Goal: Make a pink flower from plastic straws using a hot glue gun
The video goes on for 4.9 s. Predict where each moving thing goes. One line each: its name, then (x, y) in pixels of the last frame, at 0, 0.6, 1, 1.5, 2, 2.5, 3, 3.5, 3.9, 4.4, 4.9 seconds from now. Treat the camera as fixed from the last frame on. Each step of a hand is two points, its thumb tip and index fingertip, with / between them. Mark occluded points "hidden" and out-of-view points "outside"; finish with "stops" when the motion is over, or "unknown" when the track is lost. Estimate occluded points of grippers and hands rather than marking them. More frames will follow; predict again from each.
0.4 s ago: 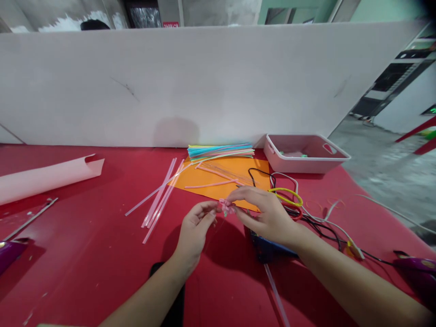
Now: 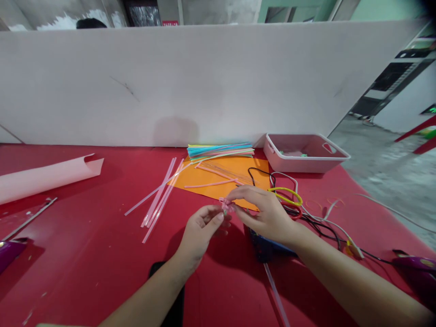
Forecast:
pink straw flower: (226, 207) (221, 208) (221, 206) (222, 207) (220, 205) (212, 201) (210, 202) (214, 205) (227, 222) (234, 231) (235, 234)
left hand: (225, 212)/(222, 211) (225, 213)/(217, 214) (223, 210)/(216, 212) (224, 211)/(218, 220) (225, 212)/(217, 219) (218, 208)/(216, 212) (217, 205)/(218, 209) (219, 208)/(218, 211) (230, 224)/(226, 228) (230, 232)/(231, 235) (230, 234)/(232, 237)
right hand: (234, 207)/(227, 204) (232, 210)/(223, 205) (229, 211)/(223, 204) (229, 210)/(224, 209) (231, 213)/(224, 209) (227, 218)/(225, 215) (226, 211)/(224, 201) (247, 184)/(250, 199) (312, 119)/(309, 129) (268, 178)/(265, 177) (244, 224)/(244, 231)

